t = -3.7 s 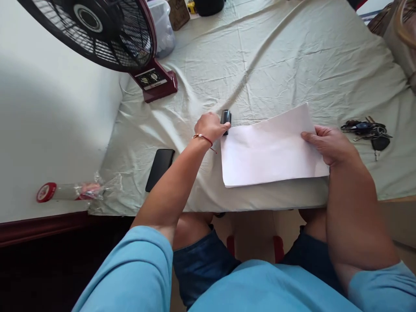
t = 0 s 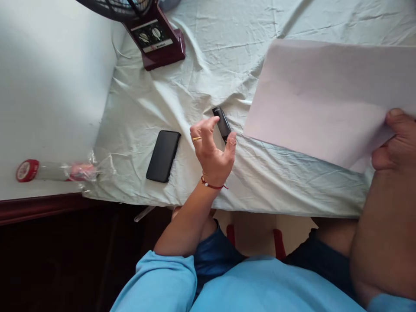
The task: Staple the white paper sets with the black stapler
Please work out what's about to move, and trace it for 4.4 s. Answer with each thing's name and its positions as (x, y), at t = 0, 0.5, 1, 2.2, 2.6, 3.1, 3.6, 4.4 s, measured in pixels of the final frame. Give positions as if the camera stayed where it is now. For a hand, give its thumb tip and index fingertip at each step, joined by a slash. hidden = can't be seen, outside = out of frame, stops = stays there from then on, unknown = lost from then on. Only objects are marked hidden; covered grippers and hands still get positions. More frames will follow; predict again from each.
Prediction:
stack of white paper sheets: (328, 100) (311, 113) (286, 139) (288, 131) (290, 120) (294, 114) (295, 104) (285, 119)
black stapler: (222, 124) (220, 114) (213, 111) stops
left hand: (239, 131)/(220, 110) (220, 133)/(216, 115) (188, 126)/(217, 140) (235, 146)/(226, 144) (232, 145)/(224, 150) (235, 149)/(231, 143) (234, 150)/(230, 145) (221, 138)/(217, 142)
right hand: (389, 110)/(396, 104) (368, 116)/(372, 110) (339, 128)/(337, 116) (332, 126)/(333, 115) (336, 124)/(340, 113) (343, 120)/(346, 113) (343, 118)/(348, 112) (334, 123)/(336, 114)

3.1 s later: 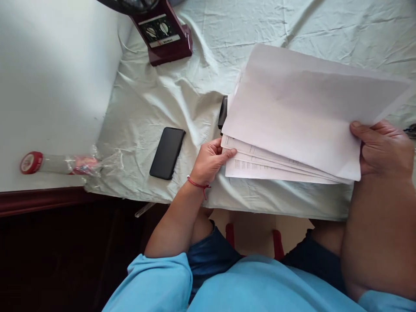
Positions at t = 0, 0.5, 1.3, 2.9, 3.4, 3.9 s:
stack of white paper sheets: (302, 117) (304, 107) (293, 122) (283, 127) (285, 129) (288, 126)
left hand: (242, 150)/(237, 143) (240, 151)/(236, 145) (229, 138)/(223, 141) (208, 125)/(214, 134) (223, 142)/(217, 132) (231, 159)/(223, 148)
right hand: (351, 125)/(354, 118) (351, 123)/(356, 117) (342, 128)/(344, 119) (332, 136)/(336, 127) (325, 141)/(325, 129) (321, 147)/(326, 143)

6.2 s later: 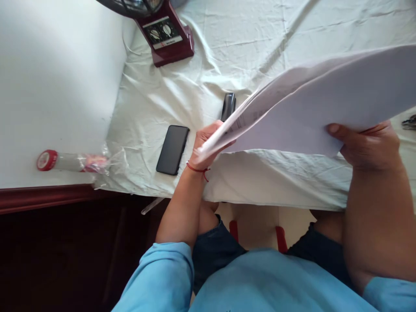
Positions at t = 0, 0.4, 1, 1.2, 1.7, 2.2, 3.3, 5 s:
stack of white paper sheets: (296, 111) (290, 123) (290, 113) (289, 120) (285, 153) (287, 160) (293, 160) (286, 162)
left hand: (238, 139)/(231, 131) (232, 135)/(232, 136) (243, 138)/(242, 132) (243, 135)/(243, 138) (233, 133)/(226, 145) (228, 131)/(219, 143) (226, 131)/(226, 116) unknown
right hand: (332, 129)/(336, 117) (329, 128)/(336, 118) (336, 116)/(329, 114) (335, 119)/(331, 113) (318, 132)/(313, 129) (320, 143)/(310, 138) (326, 135)/(320, 133) (317, 138)/(311, 135)

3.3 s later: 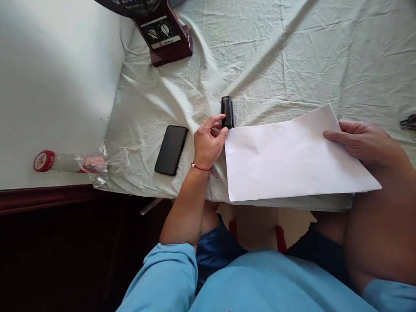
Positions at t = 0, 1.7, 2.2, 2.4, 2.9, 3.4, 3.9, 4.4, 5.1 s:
stack of white paper sheets: (292, 159) (285, 162) (283, 164) (282, 164) (291, 155) (296, 144) (291, 144) (292, 148) (294, 142)
right hand: (325, 135)/(319, 132) (316, 138)/(310, 134) (316, 138)/(308, 136) (316, 136)/(309, 134) (329, 131)/(325, 118) (346, 128)/(344, 112) (338, 127)/(333, 116) (336, 126)/(333, 116) (345, 119)/(343, 110)

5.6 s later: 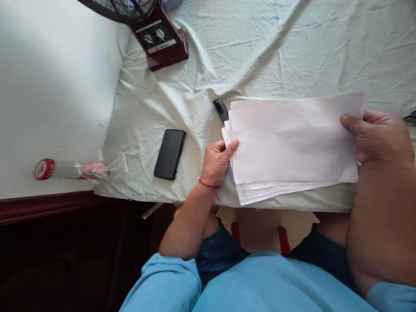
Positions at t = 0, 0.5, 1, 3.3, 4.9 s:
stack of white paper sheets: (292, 144) (294, 143) (295, 138) (305, 94) (289, 101)
left hand: (242, 138)/(240, 145) (237, 137)/(227, 155) (238, 137)/(230, 154) (212, 124)/(238, 130) (227, 145)/(225, 130)
right hand: (342, 118)/(341, 110) (343, 117)/(340, 110) (346, 114)/(346, 108) (383, 105)/(375, 98) (337, 127)/(344, 105)

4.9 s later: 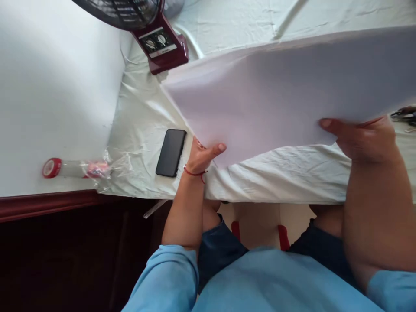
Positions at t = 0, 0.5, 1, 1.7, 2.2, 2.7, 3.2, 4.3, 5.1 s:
stack of white paper sheets: (283, 100) (291, 130) (291, 113) (284, 154) (289, 150) (289, 141) (293, 146) (295, 149) (287, 121)
black stapler: (218, 109) (218, 109) (218, 109) (218, 109) (218, 109) (218, 109) (227, 115) (229, 116) hidden
left hand: (226, 141)/(224, 128) (230, 143)/(230, 137) (231, 135)/(234, 133) (238, 131)/(240, 143) (230, 137)/(227, 136) (227, 133)/(218, 115) (229, 126)/(232, 115) (229, 125)/(218, 117) (234, 139)/(223, 150)
right hand: (327, 123)/(333, 103) (316, 130)/(320, 120) (321, 122)/(327, 103) (321, 130)/(315, 127) (326, 126)/(320, 123) (327, 121)/(324, 117) (331, 122)/(326, 120) (335, 124)/(328, 114) (335, 112)/(332, 103)

